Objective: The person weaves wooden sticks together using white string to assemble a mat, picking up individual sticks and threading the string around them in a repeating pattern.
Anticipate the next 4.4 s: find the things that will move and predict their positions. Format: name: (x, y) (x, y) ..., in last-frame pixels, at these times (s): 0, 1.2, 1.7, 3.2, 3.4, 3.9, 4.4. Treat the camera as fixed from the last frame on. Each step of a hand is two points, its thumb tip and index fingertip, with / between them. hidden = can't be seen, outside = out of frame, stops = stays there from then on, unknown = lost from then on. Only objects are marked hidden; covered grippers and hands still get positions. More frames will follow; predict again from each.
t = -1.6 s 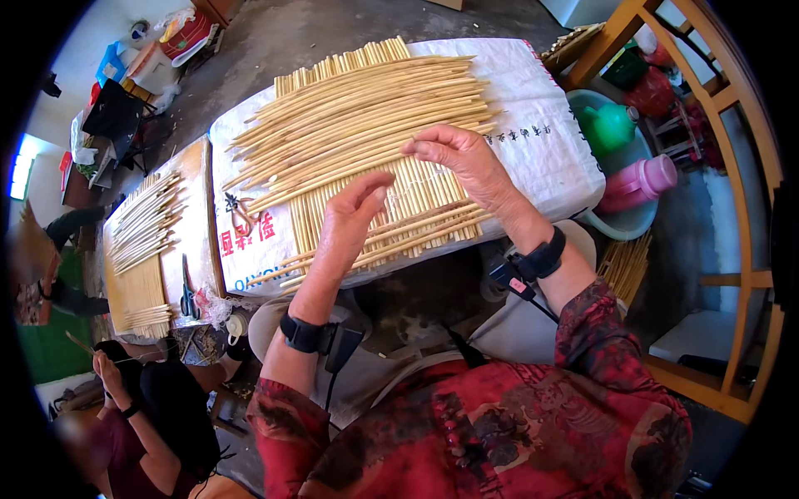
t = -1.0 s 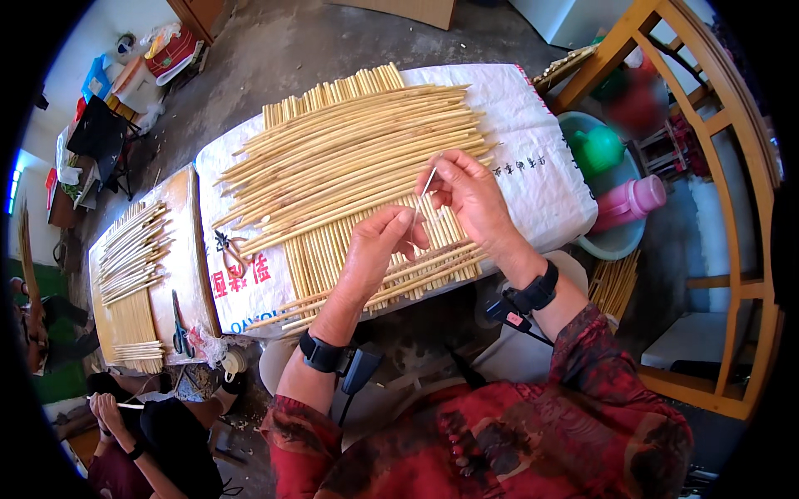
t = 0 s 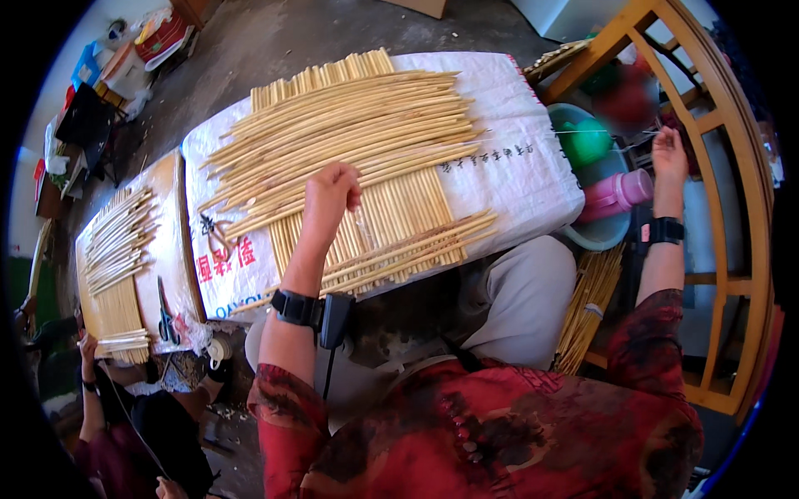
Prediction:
white string: (512, 140) (564, 135) (619, 96) (370, 145) (367, 144) (383, 153) (457, 113)
pair of wooden sticks: (387, 251) (387, 251) hidden (373, 237) (362, 242) (354, 159) outside
left hand: (355, 171)/(361, 177) (384, 174)/(380, 146) (539, 145)/(545, 157) (382, 269)/(383, 244) (381, 269)/(384, 245) (375, 274)/(380, 248) (381, 265)/(384, 247)
right hand: (675, 131)/(670, 128) (691, 78)/(683, 74) (695, 34)/(688, 33) (403, 222)/(404, 219) (402, 230)/(404, 219) (413, 153)/(418, 151) (514, 48)/(526, 49)

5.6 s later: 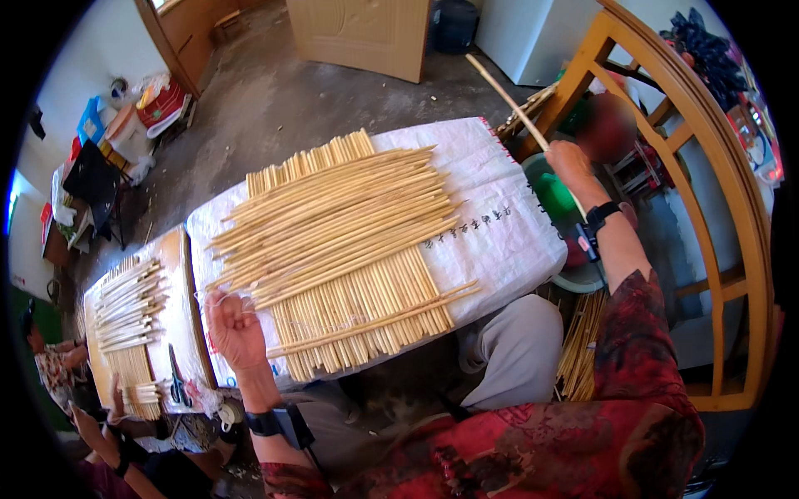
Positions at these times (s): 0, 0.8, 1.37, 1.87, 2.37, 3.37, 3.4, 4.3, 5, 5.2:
white string: (237, 293) (369, 319) (392, 296) (405, 310) (435, 335) (380, 363) (383, 364) (416, 421) (395, 391) (403, 397)
pair of wooden sticks: (531, 128) (361, 269) (330, 305) stops
left hand: (218, 300)/(227, 300) (427, 347)/(429, 348) (382, 303)/(392, 302) (369, 317)/(375, 314) (365, 343)/(369, 340) (264, 371)/(261, 369) (267, 374)/(264, 371) (384, 424)/(381, 416) (355, 396)/(344, 375) (402, 405)/(402, 390)
right hand: (544, 153)/(550, 154) (390, 257)/(391, 249) (395, 312)/(383, 293) (436, 309)/(432, 308) (495, 311)/(489, 315) (512, 345)/(512, 347) (514, 345)/(514, 347) (447, 407)/(452, 410) (429, 389)/(436, 388) (411, 394)/(417, 393)

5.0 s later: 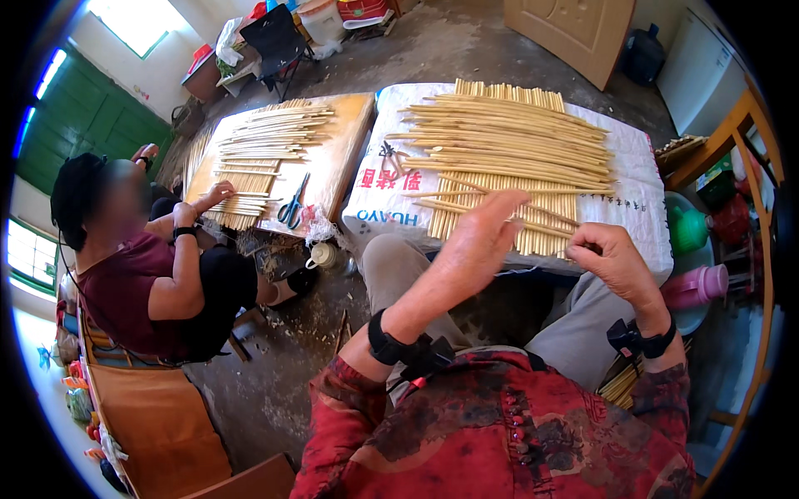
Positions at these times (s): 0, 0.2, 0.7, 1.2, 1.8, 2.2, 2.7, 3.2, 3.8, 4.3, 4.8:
white string: (544, 245) (555, 244) (551, 241) (541, 222) (557, 228) (560, 248) (532, 206) (534, 169) (518, 177) (530, 168) (525, 183)
metal needle: hidden hidden hidden hidden hidden (587, 210) (615, 192) (545, 168) hidden hidden hidden
left hand: (519, 226)/(522, 202) (555, 244)/(556, 238) (520, 236)/(521, 232) (511, 216)/(516, 191) (544, 231)/(545, 231) (547, 399)/(566, 390) (559, 265)/(552, 276) (528, 168)/(531, 163) (517, 170)/(522, 165) (523, 175)/(527, 173) (526, 174)/(530, 172)
right hand: (572, 251)/(575, 257) (562, 244)/(564, 249) (575, 243)/(576, 250) (574, 238)/(573, 244) (596, 201)/(588, 215) (595, 206)/(572, 218) (607, 199)/(593, 191) (556, 173)/(552, 166) (528, 168)/(518, 160) (561, 137)/(542, 144) (534, 164)/(532, 169)

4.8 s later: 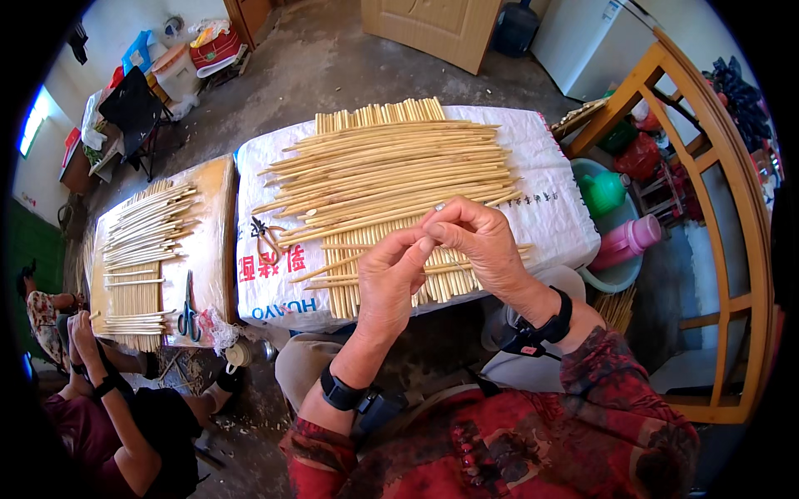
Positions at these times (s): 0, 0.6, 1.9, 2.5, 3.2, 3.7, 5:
left hand: (427, 241)/(430, 234) (410, 244)/(411, 232) (411, 258)/(409, 258) (412, 258)/(410, 257) (409, 254)/(409, 258) (413, 253)/(411, 256) (417, 251)/(421, 244)
right hand: (434, 227)/(432, 232) (428, 240)/(423, 247) (430, 249)/(421, 255) (429, 253)/(421, 257) (429, 253)/(420, 255) (430, 252)/(421, 255) (436, 252)/(427, 258)

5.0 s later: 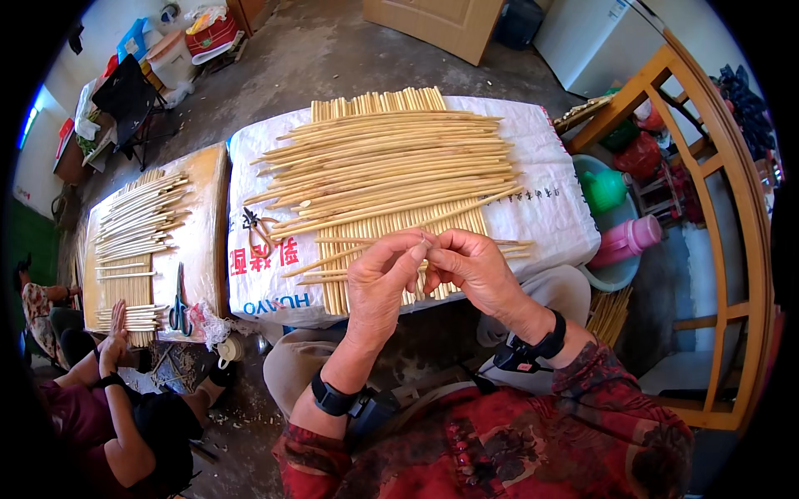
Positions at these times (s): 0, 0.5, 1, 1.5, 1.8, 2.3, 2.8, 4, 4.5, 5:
white string: (424, 262) (428, 269) (438, 248) (418, 271) (405, 275) (401, 284) stops
metal needle: hidden hidden hidden (422, 246) (413, 265) (404, 281) (404, 275) stops
left hand: (418, 249)/(422, 242) (428, 255)/(433, 249) (419, 249)/(423, 245) (416, 255)/(418, 248) (392, 271)/(392, 268) (392, 289)/(392, 291) (391, 283)/(391, 286) stops
right hand: (437, 250)/(428, 255) (435, 259)/(420, 248) (474, 196)/(462, 213) (427, 262)/(424, 264) (422, 273)/(417, 276) (412, 287)/(408, 290) (413, 283)/(409, 287) (407, 282)/(403, 283) stops

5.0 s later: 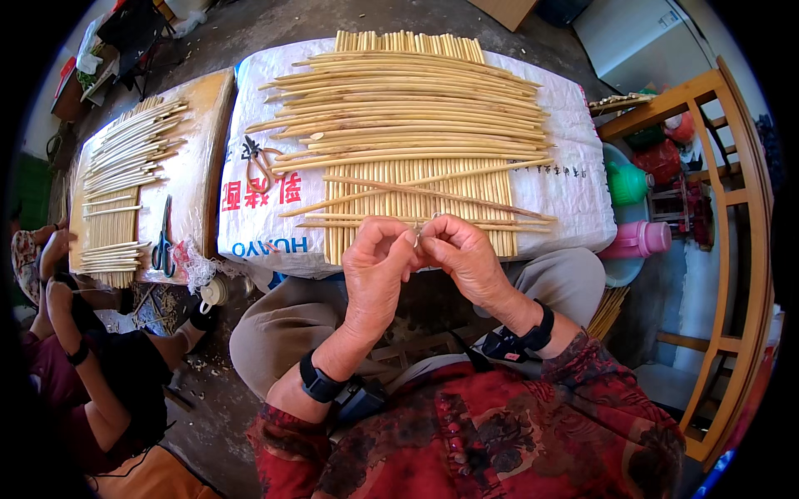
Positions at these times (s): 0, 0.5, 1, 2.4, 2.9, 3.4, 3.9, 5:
white string: (416, 236) (416, 235) (417, 236) (448, 332) (442, 229) (397, 231) stops
metal needle: (418, 228) (419, 228) (420, 230) (456, 227) (454, 217) (404, 224) stops
left hand: (409, 235)/(409, 235) (409, 234)/(409, 236) (409, 234)/(408, 236) outside (432, 223)/(432, 220) (386, 227)/(384, 226) stops
right hand: (429, 240)/(422, 239) (429, 240)/(423, 238) (430, 241)/(423, 240) (461, 240)/(458, 238) (462, 225)/(454, 224) (413, 232)/(406, 231) (406, 235)/(400, 237) (408, 235)/(403, 237)

